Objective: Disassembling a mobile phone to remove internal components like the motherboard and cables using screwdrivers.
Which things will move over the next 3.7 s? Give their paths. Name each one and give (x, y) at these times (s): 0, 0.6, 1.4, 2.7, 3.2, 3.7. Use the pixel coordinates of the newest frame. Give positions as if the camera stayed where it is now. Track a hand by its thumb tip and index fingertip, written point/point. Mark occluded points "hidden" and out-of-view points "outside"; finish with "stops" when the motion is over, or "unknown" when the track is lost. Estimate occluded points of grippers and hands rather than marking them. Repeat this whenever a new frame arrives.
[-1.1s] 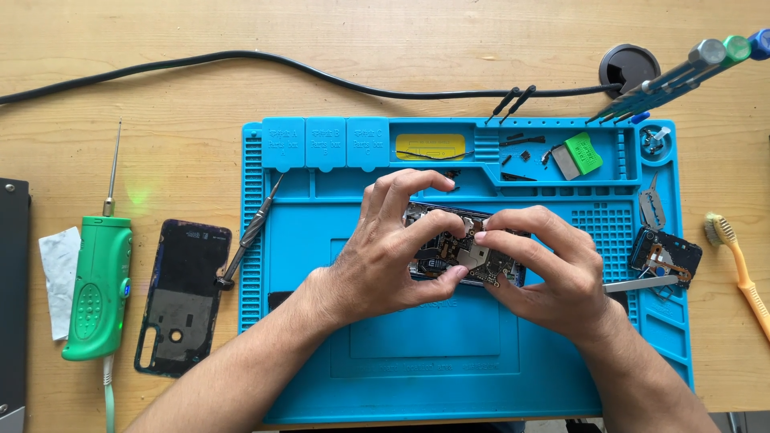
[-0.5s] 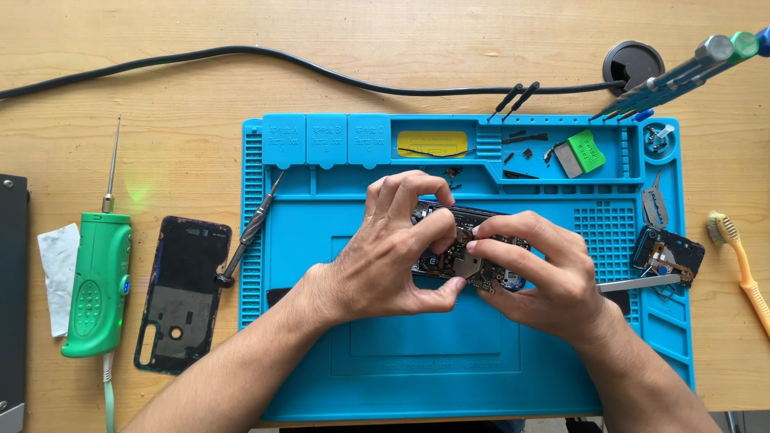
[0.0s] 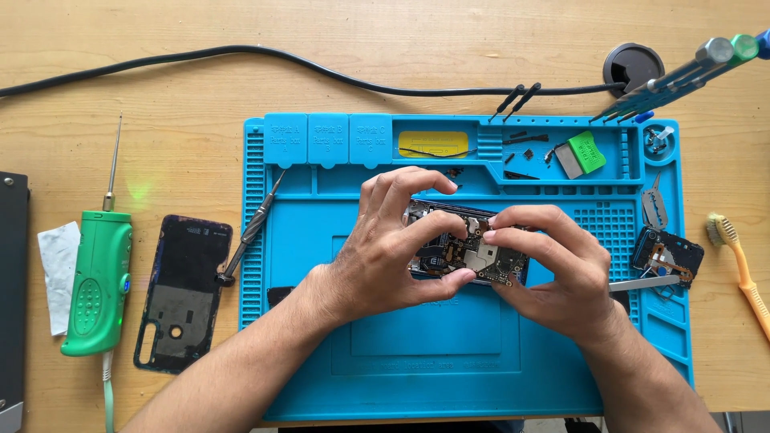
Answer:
phone motherboard with silver shield: (488, 256) (488, 257) (478, 237) (536, 209) (539, 207) (542, 205)
small copper flex cable piece: (451, 253) (451, 256) (447, 259) (408, 336) stops
left hand: (474, 277)/(463, 230) (475, 280)/(464, 238) (474, 271)/(465, 238) (443, 228)/(435, 217) (410, 264)/(401, 245) (410, 265)/(402, 251)
right hand: (480, 265)/(493, 236) (482, 264)/(488, 242) (486, 255)/(507, 193) (539, 203)/(538, 173) (502, 236)/(499, 218) (452, 276)/(451, 263)

